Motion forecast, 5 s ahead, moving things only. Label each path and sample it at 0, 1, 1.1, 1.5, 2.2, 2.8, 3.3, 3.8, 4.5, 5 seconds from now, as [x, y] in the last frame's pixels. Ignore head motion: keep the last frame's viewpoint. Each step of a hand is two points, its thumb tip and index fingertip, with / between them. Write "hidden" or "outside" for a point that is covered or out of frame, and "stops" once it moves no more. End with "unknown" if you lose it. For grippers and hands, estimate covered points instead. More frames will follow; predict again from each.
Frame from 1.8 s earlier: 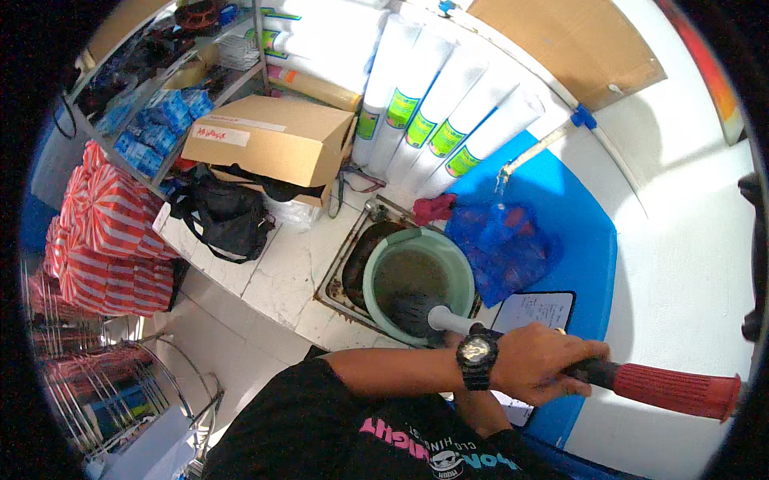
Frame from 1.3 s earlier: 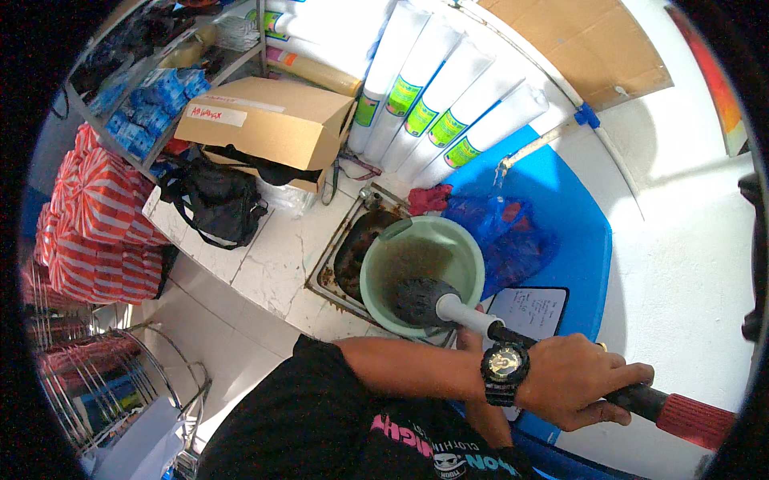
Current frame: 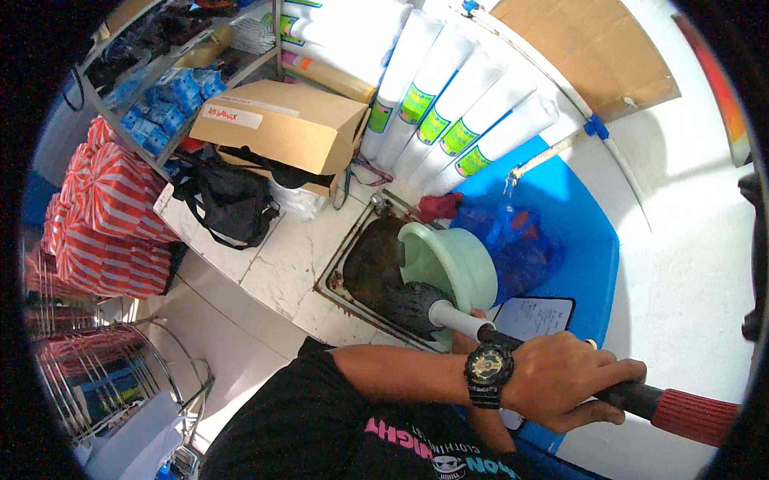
twist mop with red grip and grey head: [639, 400] [612, 353] [595, 347] [579, 347] [550, 355] [627, 345] [568, 324] [535, 305] [550, 300] [530, 291]
green plastic basin: [446, 276] [417, 277] stops
left hand: [605, 428]/[636, 374] [593, 374]/[606, 338] [580, 367]/[594, 331] [557, 362]/[573, 330] [531, 366]/[547, 343] [501, 341]/[504, 308] [378, 296]/[368, 270] [373, 305]/[359, 278] [373, 309]/[359, 289] [374, 308]/[359, 290]
right hand: [479, 348]/[477, 345] [485, 322]/[482, 320] [496, 300]/[494, 297] [506, 225]/[512, 209] [522, 239]/[510, 234] [694, 367]/[692, 334] [589, 329]/[604, 313] [546, 307]/[572, 288] [565, 304]/[604, 285] [545, 292]/[573, 271]

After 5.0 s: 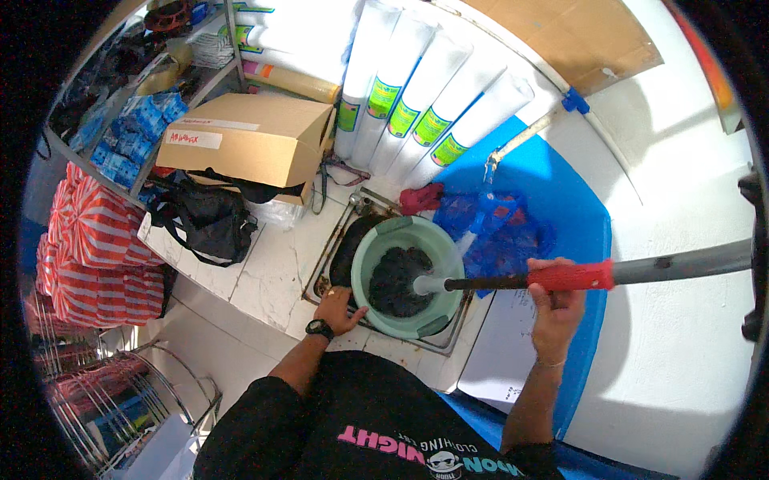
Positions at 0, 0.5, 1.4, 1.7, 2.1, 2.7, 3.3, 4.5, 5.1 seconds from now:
twist mop with red grip and grey head: [519, 282] [504, 281] [566, 288] [539, 276] [499, 277] [512, 277] [523, 274] [557, 274] [570, 283]
right hand: [535, 281]/[563, 257] [513, 278]/[542, 256] [566, 280]/[601, 267] [542, 280]/[571, 261] [507, 276]/[530, 252] [526, 274]/[551, 252] [532, 276]/[562, 253] [564, 272]/[595, 260] [572, 282]/[602, 270]

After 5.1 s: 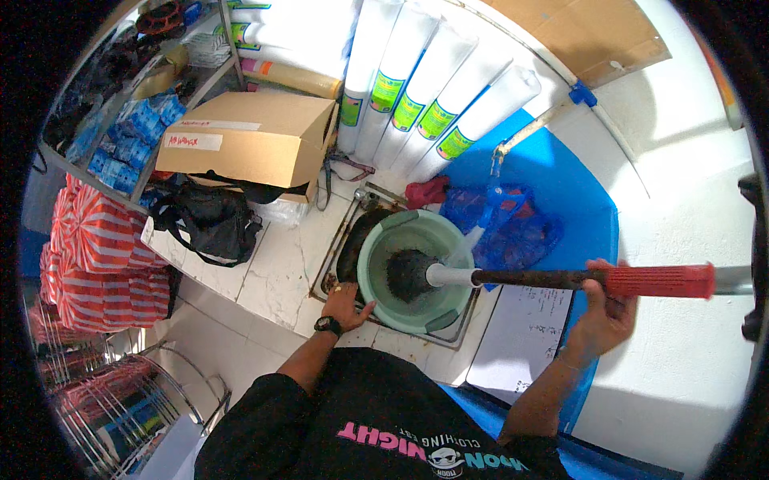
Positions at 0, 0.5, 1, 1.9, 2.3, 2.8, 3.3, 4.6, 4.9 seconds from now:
twist mop with red grip and grey head: [579, 280] [566, 273] [528, 265] [553, 279] [595, 284] [581, 276] [541, 272] [600, 292] [498, 278]
right hand: [581, 279]/[611, 267] [573, 275]/[598, 259] [536, 265]/[554, 249] [549, 271]/[580, 256] [603, 278]/[631, 270] [587, 277]/[617, 265] [547, 275]/[578, 257] [604, 289]/[633, 279] [504, 274]/[524, 252]

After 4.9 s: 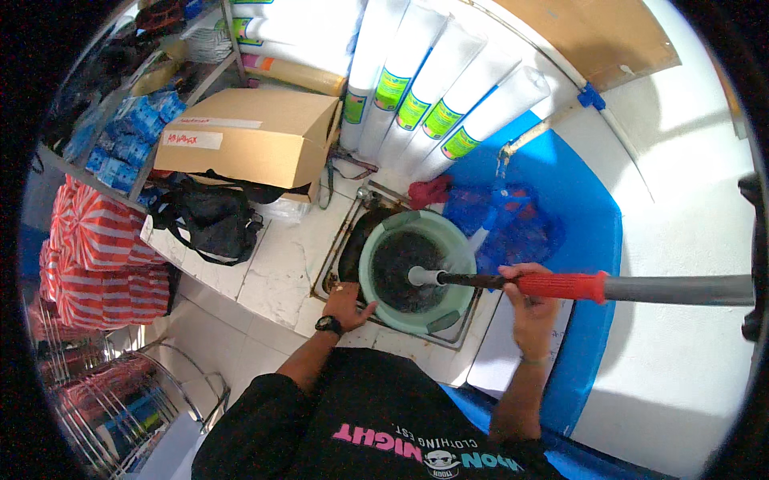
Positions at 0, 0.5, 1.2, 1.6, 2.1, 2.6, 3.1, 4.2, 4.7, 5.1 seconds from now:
twist mop with red grip and grey head: [502, 282] [500, 277] [532, 283] [504, 283] [540, 295] [575, 300] [548, 298] [619, 272] [642, 301] [619, 291]
left hand: [375, 304]/[357, 288] [375, 305]/[357, 287] [375, 303]/[356, 288] [375, 304]/[357, 287] [374, 304]/[356, 289] [398, 302]/[374, 269] [503, 302]/[494, 289] [614, 300]/[615, 245] [617, 326]/[639, 278] [599, 313]/[600, 289]
right hand: [509, 279]/[530, 256] [516, 279]/[533, 259] [537, 284]/[560, 264] [517, 280]/[533, 266] [542, 287]/[568, 273] [560, 307]/[598, 285] [552, 308]/[600, 281] [670, 261]/[692, 230] [735, 317]/[708, 298] [719, 328]/[690, 308]

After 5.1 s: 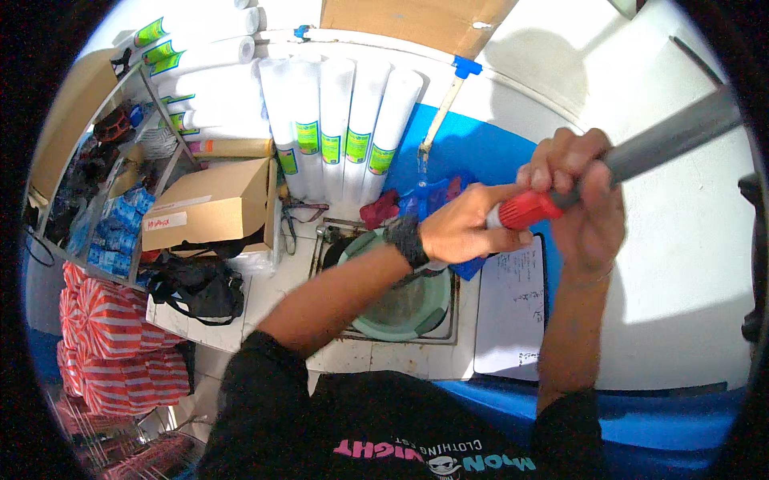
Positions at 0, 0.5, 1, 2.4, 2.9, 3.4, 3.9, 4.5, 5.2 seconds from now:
twist mop with red grip and grey head: [514, 212] [509, 245] [531, 233] [550, 253] [470, 244] [443, 229] [459, 211] [434, 183] [423, 177]
left hand: [528, 246]/[525, 226] [522, 253]/[516, 229] [541, 262]/[534, 250] [554, 294]/[541, 293] [497, 255]/[495, 232] [471, 231]/[458, 206] [480, 215]/[467, 188] [466, 189]/[457, 182] [458, 187]/[447, 179]
right hand: [620, 176]/[580, 183] [579, 163]/[564, 201] [626, 172]/[602, 214] [662, 301]/[639, 251] [491, 192]/[518, 225] [448, 154]/[467, 195] [464, 123]/[479, 165] [451, 253]/[457, 249] [432, 302]/[438, 298]

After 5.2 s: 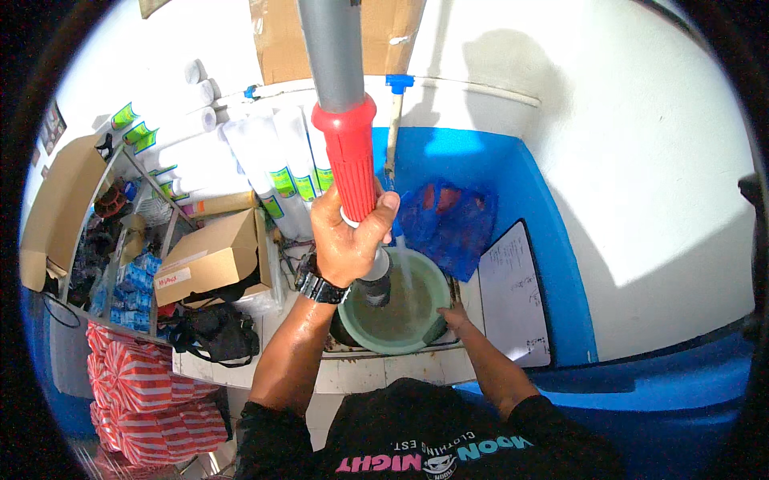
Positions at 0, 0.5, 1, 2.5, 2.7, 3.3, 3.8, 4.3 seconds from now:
twist mop with red grip and grey head: [358, 198] [344, 208] [344, 207] [369, 200] [420, 219] [435, 233] [478, 202] [438, 228]
green plastic basin: [394, 299] [396, 299] [417, 295] [404, 304] [397, 298] stops
left hand: [390, 197]/[381, 193] [372, 206]/[366, 203] [372, 204]/[366, 202] [394, 198]/[388, 197] [439, 222]/[427, 214] [428, 256]/[428, 237] [454, 330]/[449, 310] [421, 331]/[417, 319]
right hand: [440, 311]/[445, 306] [434, 304]/[437, 295] [425, 303]/[434, 300] [447, 321]/[452, 310] [445, 282]/[457, 261] [470, 181]/[449, 174] [605, 128]/[555, 96] [541, 154]/[515, 129]

